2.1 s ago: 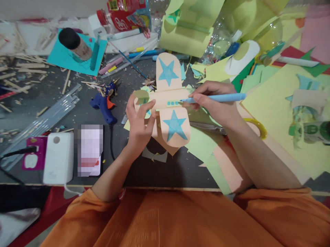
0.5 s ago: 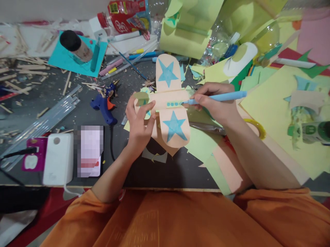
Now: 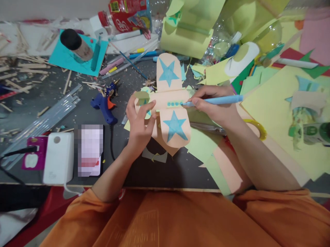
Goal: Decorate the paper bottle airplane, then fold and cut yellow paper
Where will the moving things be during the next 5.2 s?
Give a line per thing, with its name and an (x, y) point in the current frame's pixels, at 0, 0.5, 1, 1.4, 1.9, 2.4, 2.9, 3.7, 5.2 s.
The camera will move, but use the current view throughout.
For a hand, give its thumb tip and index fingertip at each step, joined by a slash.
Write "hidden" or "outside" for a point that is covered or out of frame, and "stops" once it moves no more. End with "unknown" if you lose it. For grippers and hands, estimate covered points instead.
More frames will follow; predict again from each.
light blue marker: (215, 101) (219, 97) (214, 100) (216, 99) (214, 100) (217, 99) (208, 103) (211, 103) (196, 107)
right hand: (189, 100)/(193, 107) (190, 96)/(195, 104) (187, 99)/(192, 105) (191, 100)/(193, 107) (184, 99)/(191, 107) (190, 96)/(194, 105) (180, 100)/(186, 108) (183, 99)/(187, 106) (174, 107)/(178, 110)

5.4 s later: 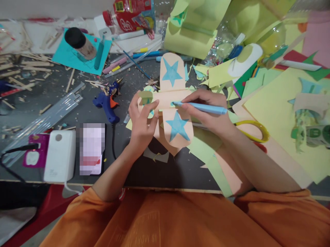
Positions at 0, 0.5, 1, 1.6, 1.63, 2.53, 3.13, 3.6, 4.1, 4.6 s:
paper bottle airplane with blue stars: (174, 99) (175, 99) (173, 96) (165, 88) (163, 88) (180, 86) (174, 78) (178, 78) (174, 80) (174, 72)
light blue marker: (201, 107) (248, 84) (218, 108) (195, 134) (191, 137) (182, 121) (177, 113) (179, 113) (179, 114) (176, 115)
left hand: (159, 115)/(157, 104) (158, 116)/(156, 103) (155, 114)/(150, 97) (165, 114)/(163, 106) (165, 114)/(163, 106) (171, 122)/(169, 106) (172, 126)/(170, 120) (172, 125)/(173, 121) (172, 126)/(174, 123) (174, 132)/(175, 128)
right hand: (179, 105)/(181, 110) (220, 69)/(209, 72) (200, 112)/(199, 100) (176, 134)/(176, 120) (173, 138)/(173, 123) (173, 136)/(172, 136) (184, 129)/(182, 125) (180, 127)/(181, 122) (176, 128)/(179, 125) (179, 131)/(172, 123)

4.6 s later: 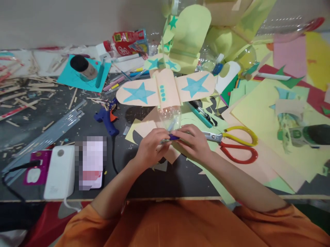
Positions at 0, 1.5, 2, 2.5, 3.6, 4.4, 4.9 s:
paper bottle airplane with blue stars: (167, 90) hidden (227, 105) (227, 105) (242, 43) (256, 50) (256, 50)
clear plastic bottle with red cap: hidden hidden hidden hidden (151, 111) (151, 119) (155, 115)
large yellow paper sheet: (271, 123) (271, 123) (271, 123) (271, 123) (271, 123) (273, 114) (237, 133)
green glue bottle with black cap: (306, 134) (306, 134) (306, 134) (306, 134) (306, 134) (306, 134) (265, 125)
light blue paper scrap: (285, 94) (285, 94) (285, 94) (285, 94) (285, 94) (285, 94) (222, 109)
left hand: (171, 142)/(171, 138) (165, 137)/(170, 127) (166, 139)/(171, 129) (152, 124)/(159, 119) (145, 120)/(141, 107) (145, 126)/(145, 112) (155, 133)/(160, 126)

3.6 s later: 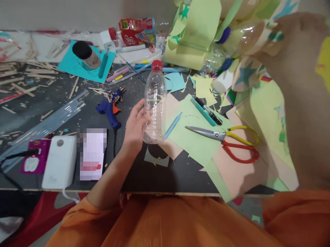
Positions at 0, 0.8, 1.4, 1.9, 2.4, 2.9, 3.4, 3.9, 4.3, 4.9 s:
paper bottle airplane with blue stars: (255, 38) (270, 45) stops
light blue marker: (173, 126) (173, 126) (173, 126) (173, 126) (173, 126) (173, 126) (173, 126) (235, 189) (199, 135) (175, 126)
clear plastic bottle with red cap: (155, 104) (156, 113) (162, 107) (155, 114) stops
large yellow paper sheet: (271, 117) (280, 114) (249, 129) (221, 139) (204, 140) (121, 94) (136, 71) (214, 130) (218, 137) (218, 137)
scissors with red and yellow handles: (225, 137) (225, 137) (225, 137) (225, 137) (225, 137) (224, 136) (268, 141) stops
green glue bottle with black cap: (312, 135) (312, 135) (277, 123) (251, 117) (290, 110) (297, 112) stops
clear marker cap: (129, 124) (129, 124) (129, 124) (129, 124) (129, 124) (129, 124) (129, 124) (129, 124) (129, 124) (114, 112)
light blue paper scrap: (295, 95) (295, 95) (231, 105) (200, 114) (240, 97) (253, 103) stops
left hand: (149, 113)/(145, 100) (149, 119)/(149, 105) (159, 127)/(164, 119) (180, 143)/(184, 130) (156, 147)/(162, 132) (101, 136)/(81, 114) (119, 126)/(93, 105) (166, 145)/(173, 127) (126, 127)/(128, 119) (118, 116)/(120, 106)
right hand: (250, 47)/(273, 23) (243, 121)/(247, 116) (225, 141)/(215, 142) (195, 142)/(187, 130) (242, 113)/(238, 103) (220, 139)/(217, 124) (184, 130)/(178, 122) (234, 182)/(215, 162) (192, 136)/(188, 126) (169, 129)/(173, 131)

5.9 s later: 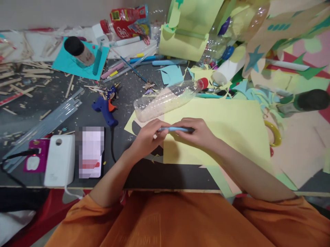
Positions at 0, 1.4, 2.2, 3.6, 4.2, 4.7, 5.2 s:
light blue marker: (176, 129) (123, 119) stops
large yellow paper sheet: (216, 132) (213, 134) (188, 130) (188, 126) (188, 126) (186, 120) (188, 121)
clear marker cap: (159, 130) (117, 132) stops
left hand: (168, 130)/(170, 131) (169, 165)/(179, 148) (144, 148)/(145, 152) (165, 156)/(167, 139) (164, 156)/(167, 139) (160, 146)/(163, 131) (151, 138)/(154, 124)
right hand: (173, 131)/(169, 132) (195, 166)/(189, 143) (201, 155)/(195, 152) (186, 135)/(174, 128) (186, 136)/(175, 129) (183, 132)/(173, 123) (185, 133)/(175, 124)

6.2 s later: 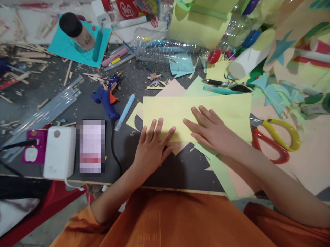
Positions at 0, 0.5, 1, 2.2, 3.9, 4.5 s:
large yellow paper sheet: (197, 118) (197, 118) (197, 118) (182, 119) stops
left hand: (170, 145)/(174, 128) (171, 149)/(178, 130) (169, 147)/(177, 130) (170, 156)/(172, 144) (153, 140)/(154, 122) (158, 142)/(158, 123)
right hand: (191, 133)/(180, 121) (191, 140)/(177, 126) (206, 152)/(193, 139) (206, 153)/(201, 143) (206, 129)/(194, 120) (199, 140)/(180, 135)

